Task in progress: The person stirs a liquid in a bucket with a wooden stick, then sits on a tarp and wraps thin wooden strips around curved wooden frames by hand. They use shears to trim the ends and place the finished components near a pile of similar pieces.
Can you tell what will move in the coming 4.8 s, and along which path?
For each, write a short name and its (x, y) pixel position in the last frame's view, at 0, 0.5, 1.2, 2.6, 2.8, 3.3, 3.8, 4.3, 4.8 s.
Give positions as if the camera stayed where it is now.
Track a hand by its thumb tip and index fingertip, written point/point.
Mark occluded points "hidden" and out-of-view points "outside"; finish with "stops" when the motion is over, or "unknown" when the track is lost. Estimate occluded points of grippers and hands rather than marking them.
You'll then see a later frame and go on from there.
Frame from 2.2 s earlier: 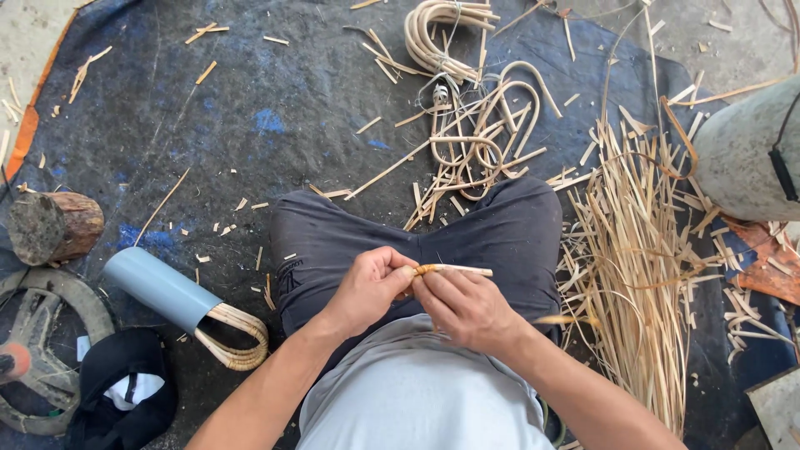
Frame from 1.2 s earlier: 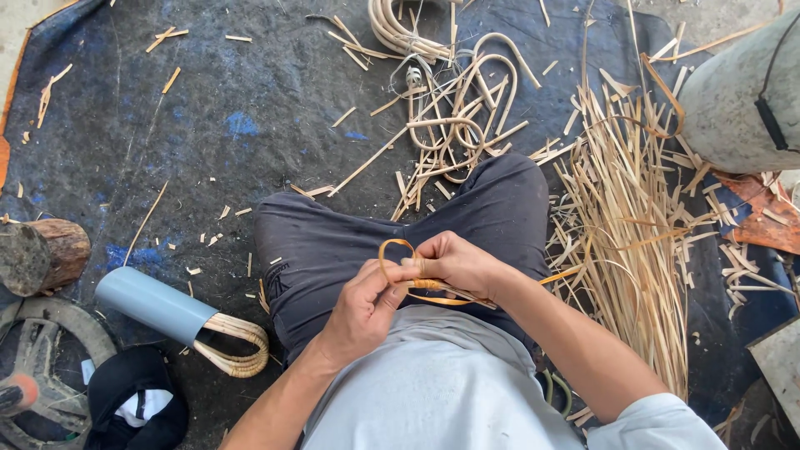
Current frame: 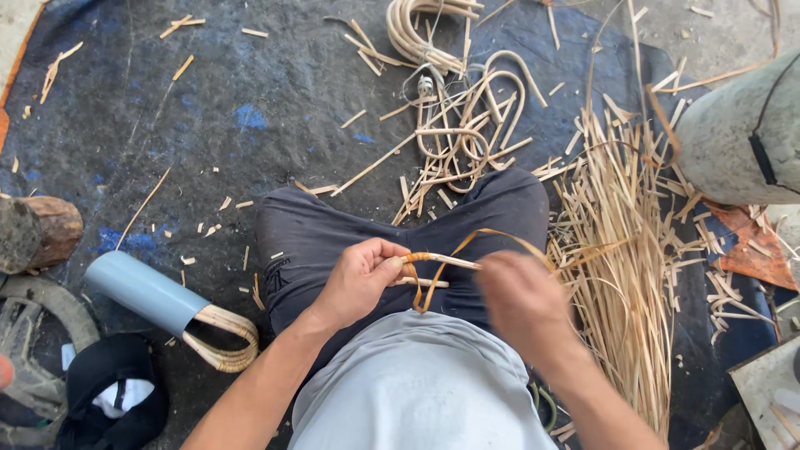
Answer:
U-shaped rattan frame: (419, 257) (422, 262) (405, 271) (416, 256) (421, 257) (425, 254) (425, 254) (423, 256) (412, 271)
thin orange binding strip: (494, 233) (519, 265) (386, 319) (418, 245) (459, 280) (526, 292) (514, 261) (495, 226) (498, 228)
left hand: (398, 260)/(407, 256) (399, 265)/(408, 260) (404, 270)/(413, 266) (395, 258)/(400, 252) (399, 258)/(405, 254) (405, 260)/(411, 255) (405, 256)/(410, 255) (403, 259)/(407, 255) (413, 269)/(416, 267)
right hand: (485, 278)/(485, 270) (405, 285)/(408, 305) (404, 288)/(401, 275) (459, 280)/(463, 263) (514, 273)/(516, 273) (413, 287)/(422, 278) (415, 294)/(410, 294) (425, 291)/(416, 288) (419, 295)/(418, 284)

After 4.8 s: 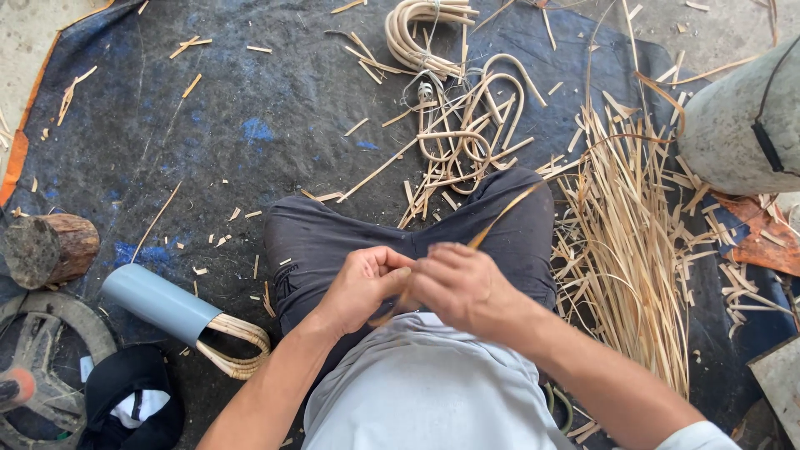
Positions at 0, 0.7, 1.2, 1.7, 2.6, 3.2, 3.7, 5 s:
U-shaped rattan frame: (410, 273) (433, 279) (418, 257) (415, 259) (396, 247) (425, 259) (440, 307) (404, 229)
thin orange binding strip: (490, 225) (451, 292) (478, 221) (505, 243) (529, 280) (533, 284) (505, 289) (490, 271)
left hand: (411, 271)/(414, 269) (410, 282)/(412, 273) (398, 255)/(403, 248) (393, 263)/(397, 256) (374, 256)/(380, 252) (409, 275)/(414, 272) (419, 332)/(442, 321) (374, 249)/(379, 241)
right hand: (416, 295)/(415, 283) (409, 258)/(422, 262) (416, 296)/(424, 273) (529, 254)/(527, 249) (542, 330)/(565, 330) (420, 300)/(423, 269) (451, 351)/(449, 346) (403, 291)/(395, 269)

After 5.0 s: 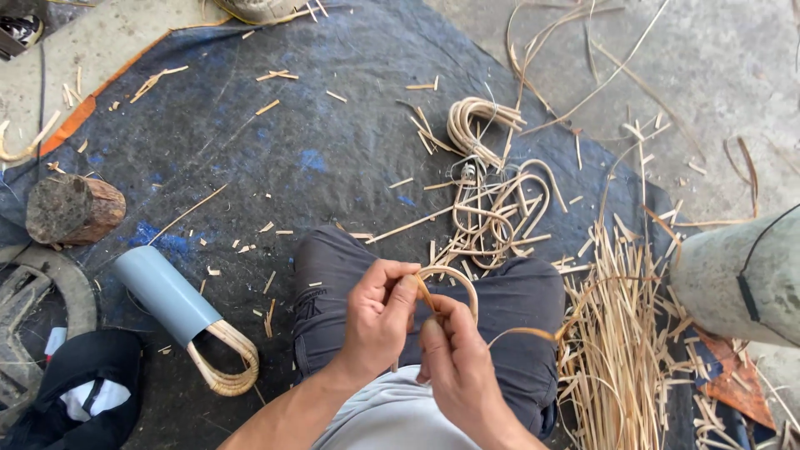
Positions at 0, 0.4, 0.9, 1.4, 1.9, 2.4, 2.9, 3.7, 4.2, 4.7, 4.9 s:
U-shaped rattan frame: (446, 271) (428, 239) (437, 288) (439, 303) (434, 285) (424, 244) (452, 286) (435, 250) (436, 238) (437, 262) (451, 287)
thin orange binding strip: (515, 331) (496, 295) (498, 302) (450, 329) (476, 294) (431, 279) (482, 257) (433, 280) (498, 348) (441, 284) (447, 263)
left hand: (413, 280)/(419, 275) (392, 255)/(396, 248) (409, 293)/(418, 285) (413, 312)/(422, 305) (411, 292)/(419, 291) (401, 257)/(402, 252) (428, 290)/(442, 284) (406, 264)/(411, 255) (407, 252)/(416, 242) (411, 271)/(419, 266) (433, 293)/(439, 287)
right hand: (429, 328)/(423, 305) (416, 307)/(409, 293) (464, 328)/(447, 334) (429, 278)/(433, 292) (446, 347)/(439, 320) (440, 302)/(431, 303) (454, 278)/(452, 284) (442, 328)/(439, 310) (427, 293)/(424, 268) (453, 297)/(448, 300) (458, 244)/(459, 240)

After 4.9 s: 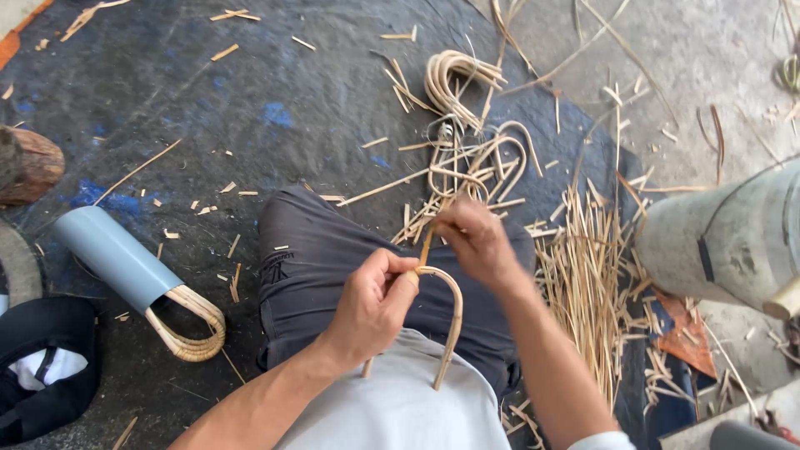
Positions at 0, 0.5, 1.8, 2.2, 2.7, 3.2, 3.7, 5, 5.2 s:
U-shaped rattan frame: (432, 271) (430, 243) (400, 218) (426, 260) (405, 238) (386, 230) (420, 270) (406, 262) (399, 268)
thin orange binding strip: (426, 246) (420, 276) (414, 270) (425, 218) (397, 279) (385, 273) (421, 248) (400, 225) (402, 278)
left hand: (414, 277)/(420, 271) (406, 247)/(414, 238) (371, 225)/(378, 217) (409, 262)/(413, 259) (377, 240)/(386, 235) (363, 234)/(372, 230) (409, 272)/(414, 267) (391, 268)/(393, 270) (386, 262)/(383, 261)
right hand: (437, 227)/(439, 223) (418, 321)/(426, 301) (431, 294)/(425, 293) (445, 175)/(446, 167) (411, 321)/(405, 311) (398, 291)/(398, 287) (428, 234)/(428, 234) (415, 191)/(413, 184) (427, 297)/(420, 282)

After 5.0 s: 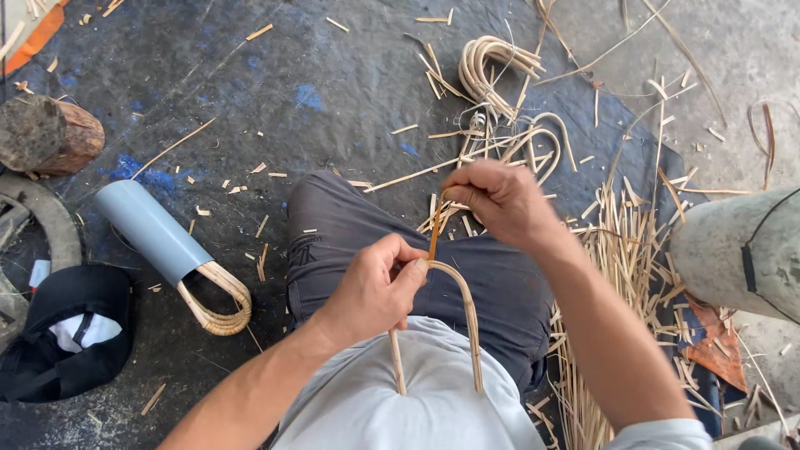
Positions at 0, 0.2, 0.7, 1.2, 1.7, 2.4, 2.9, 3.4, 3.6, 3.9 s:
U-shaped rattan frame: (438, 265) (431, 270) (415, 253) (422, 279) (403, 274) (409, 284) (395, 278) (393, 284) (396, 297) (392, 287)
thin orange binding strip: (435, 229) (434, 278) (413, 285) (421, 247) (396, 308) (407, 244) (388, 312) (403, 263) (392, 256) hidden
left hand: (423, 269)/(424, 271) (420, 262)/(417, 261) (393, 256)/(396, 254) (407, 277)/(416, 271) (382, 276)/(390, 277) (394, 290)/(399, 284) (374, 276)/(383, 271) (379, 286)/(386, 282) (374, 297)/(371, 298) (373, 278)/(379, 273)
right hand: (452, 197)/(451, 190) (456, 300)/(451, 284) (424, 318)/(417, 315) (431, 224)/(429, 230) (413, 361)/(405, 341) (415, 219)/(418, 212) (404, 360)/(395, 339) (413, 256)/(413, 255) (417, 247)/(410, 235) unknown

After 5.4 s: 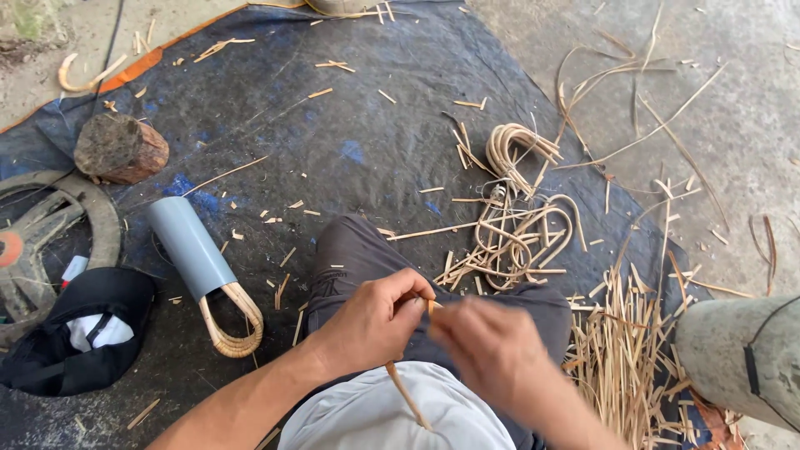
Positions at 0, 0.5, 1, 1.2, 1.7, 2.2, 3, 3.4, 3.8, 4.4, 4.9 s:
U-shaped rattan frame: (429, 305) (427, 308) (448, 302) (463, 315) (447, 313) (443, 317) (466, 290) (454, 279) (457, 288) (457, 306) (442, 303)
thin orange binding strip: (434, 309) (432, 302) (460, 307) (507, 302) (536, 352) (534, 370) (453, 307) (450, 321) (449, 319) (466, 295) (429, 330)
left hand: (419, 301)/(426, 302) (414, 303)/(419, 304) (442, 298)/(448, 297) (451, 310)/(458, 307) (434, 304)/(442, 307) (428, 310)/(437, 311) (452, 283)/(460, 279) (440, 273)/(452, 272) (441, 283)/(453, 283) (447, 302)/(451, 302) (431, 295)/(436, 294)
right hand: (437, 332)/(441, 320) (435, 307)/(434, 301) (483, 324)/(481, 291) (524, 314)/(523, 293) (441, 336)/(431, 323) (432, 346)/(429, 341) (452, 333)/(456, 319) (464, 327)/(449, 322) (451, 344)/(447, 342) (488, 310)/(481, 286) (436, 363)/(419, 355)

